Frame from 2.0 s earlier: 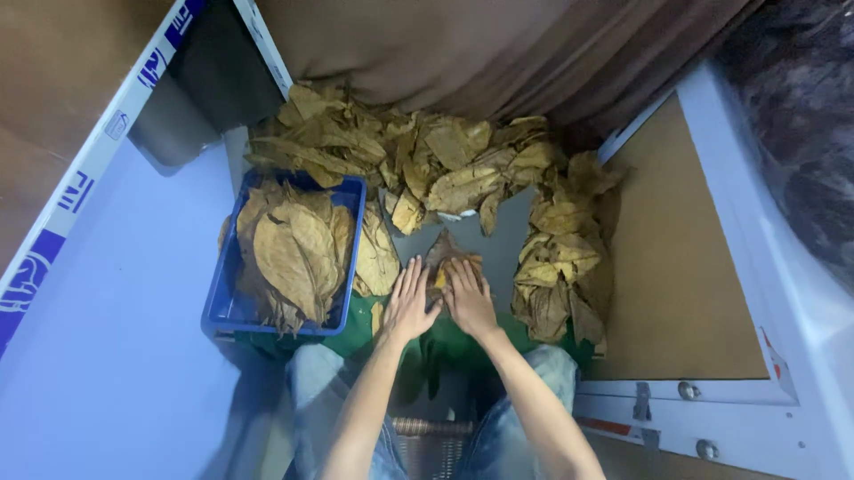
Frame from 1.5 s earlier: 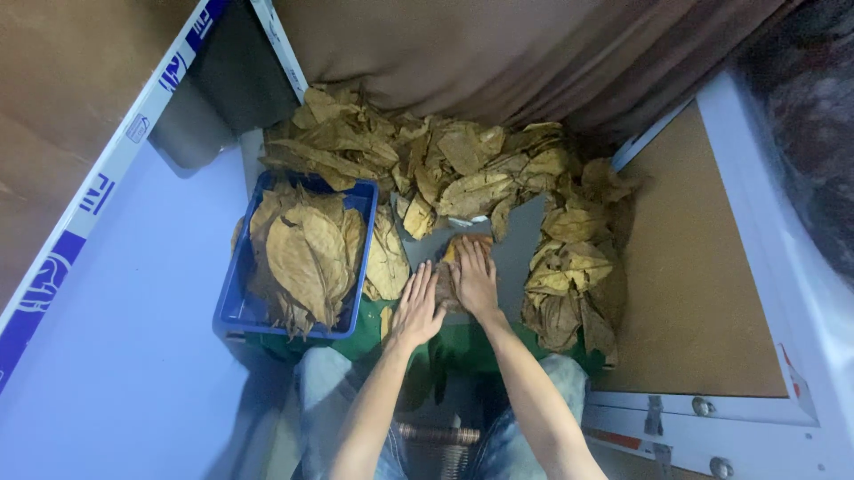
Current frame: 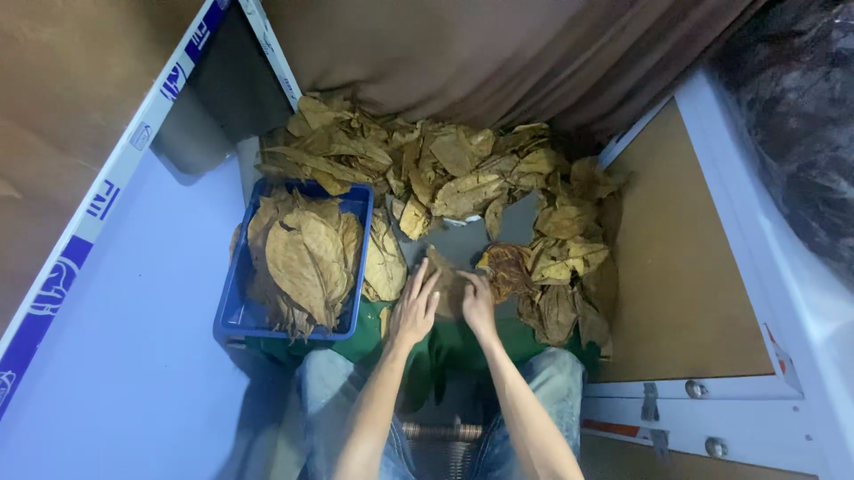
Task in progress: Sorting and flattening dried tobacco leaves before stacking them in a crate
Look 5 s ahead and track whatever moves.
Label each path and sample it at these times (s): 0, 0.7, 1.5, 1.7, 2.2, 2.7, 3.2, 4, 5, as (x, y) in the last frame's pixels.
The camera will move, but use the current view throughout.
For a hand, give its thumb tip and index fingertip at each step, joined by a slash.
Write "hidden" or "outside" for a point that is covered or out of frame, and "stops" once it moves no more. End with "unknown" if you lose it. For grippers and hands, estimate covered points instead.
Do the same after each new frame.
stained orange-brown cloth: (504, 271) (504, 261) (455, 282) (451, 257) (460, 285) (453, 267) (453, 254) (454, 253) (447, 256)
left hand: (438, 292)/(441, 270) (450, 305)/(440, 280) (445, 313)/(432, 270) (451, 309)/(430, 268) (447, 308)/(430, 266) (444, 310)/(428, 269) (442, 311)/(432, 271) (438, 302)/(432, 271) (435, 298)/(425, 270)
right hand: (469, 286)/(457, 272) (488, 269)/(490, 247) (450, 297)/(436, 273) (447, 271)/(437, 247) (452, 299)/(444, 283) (442, 281)/(437, 261) (442, 266)/(440, 243) (445, 264)/(445, 242) (438, 271)/(436, 250)

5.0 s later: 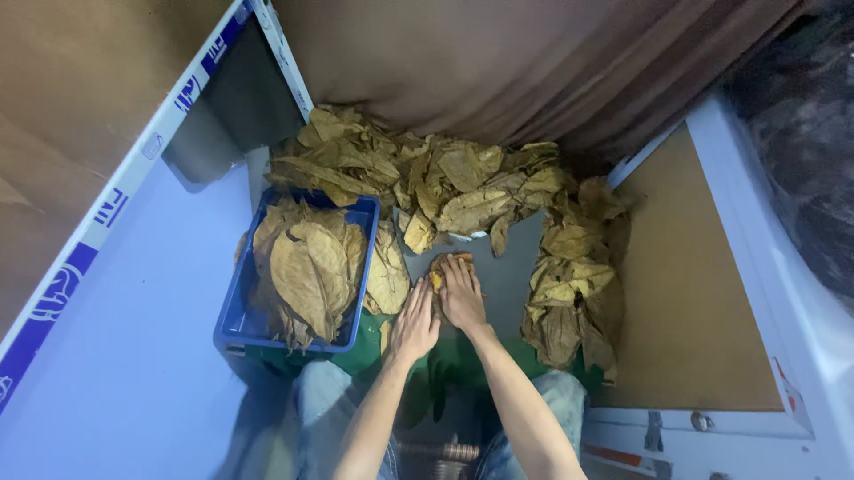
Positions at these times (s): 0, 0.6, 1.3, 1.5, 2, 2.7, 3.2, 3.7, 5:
stained orange-brown cloth: (452, 271) (452, 275) (455, 292) (449, 269) (457, 299) (456, 299) (458, 270) (453, 288) (453, 301)
right hand: (444, 286)/(442, 264) (444, 291)/(441, 270) (449, 310)/(441, 289) (443, 287)/(436, 264) (449, 317)/(444, 296) (448, 319)/(445, 296) (448, 282)/(448, 261) (444, 306)/(439, 285) (443, 317)/(438, 298)

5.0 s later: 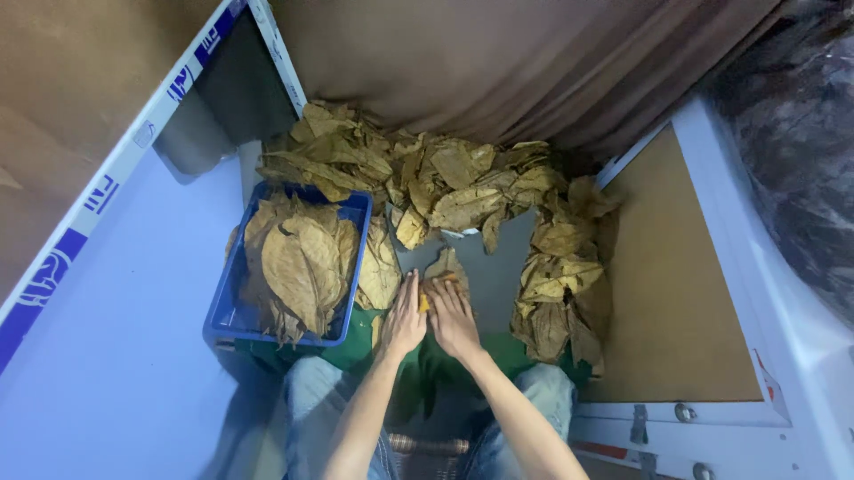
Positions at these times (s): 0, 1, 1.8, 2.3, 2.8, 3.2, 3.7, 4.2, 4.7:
stained orange-brown cloth: (443, 297) (451, 299) (449, 300) (448, 266) (448, 283) (447, 270) (445, 271) (445, 286) (445, 264)
right hand: (433, 313)/(428, 294) (440, 316)/(442, 295) (441, 320)/(440, 298) (434, 276)/(440, 257) (438, 297)/(438, 277) (434, 282)/(439, 261) (433, 283)/(437, 265) (432, 301)/(438, 282) (432, 275)/(436, 256)

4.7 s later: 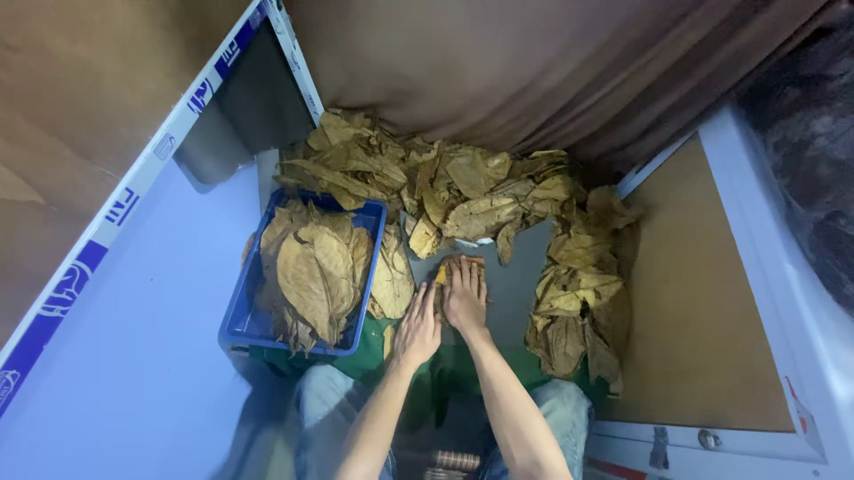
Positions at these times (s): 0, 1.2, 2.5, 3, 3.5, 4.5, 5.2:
stained orange-brown cloth: (460, 273) (462, 312) (460, 272) (460, 301) (460, 277) (462, 299) (461, 274)
right hand: (448, 284)/(452, 265) (450, 331)/(452, 309) (448, 281)/(452, 265) (448, 317)/(448, 297) (446, 288)/(451, 271) (448, 315)/(451, 295) (449, 288)/(453, 270)

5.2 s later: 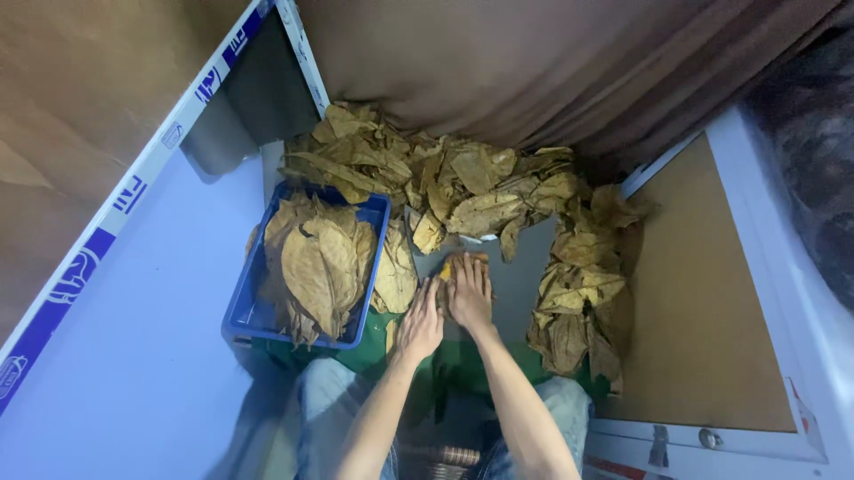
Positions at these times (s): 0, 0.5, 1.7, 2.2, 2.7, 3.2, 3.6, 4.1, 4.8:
stained orange-brown cloth: (464, 269) (461, 272) (460, 296) (458, 269) (463, 296) (466, 268) (465, 294) (465, 267) (468, 264)
right hand: (452, 282)/(456, 264) (449, 287)/(451, 266) (447, 308)/(448, 287) (446, 284)/(445, 266) (449, 315)/(451, 293) (451, 280)/(456, 264) (452, 310)/(453, 291) (452, 280)/(455, 263) (454, 275)/(458, 256)

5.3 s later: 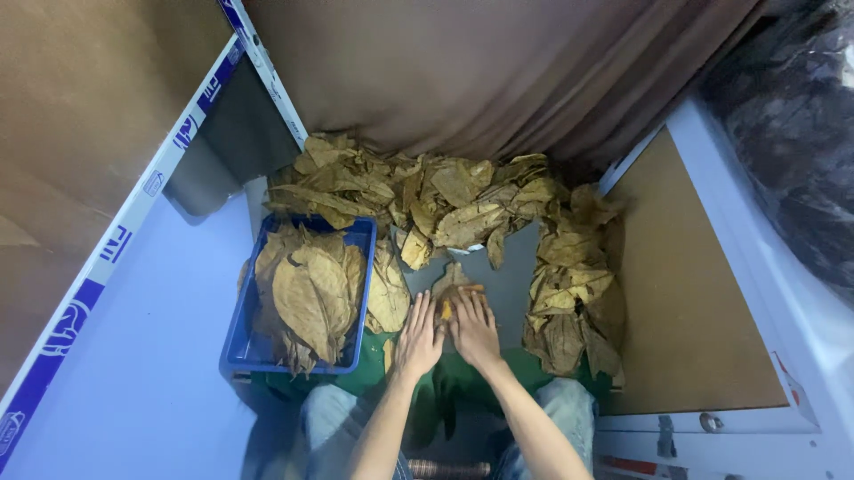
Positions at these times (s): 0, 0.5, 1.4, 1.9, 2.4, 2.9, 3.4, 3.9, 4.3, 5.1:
stained orange-brown cloth: (463, 301) (463, 282) (457, 286) (451, 282) (454, 309) (449, 277) (454, 302) (456, 287) (456, 304) (453, 309)
right hand: (452, 319)/(452, 299) (450, 297)/(451, 278) (444, 304)/(446, 283) (440, 297)/(438, 277) (442, 327)/(442, 306) (434, 289)/(440, 270) (442, 315)/(445, 297) (439, 302)/(445, 284) (443, 320)/(444, 301) (439, 325)/(439, 307)

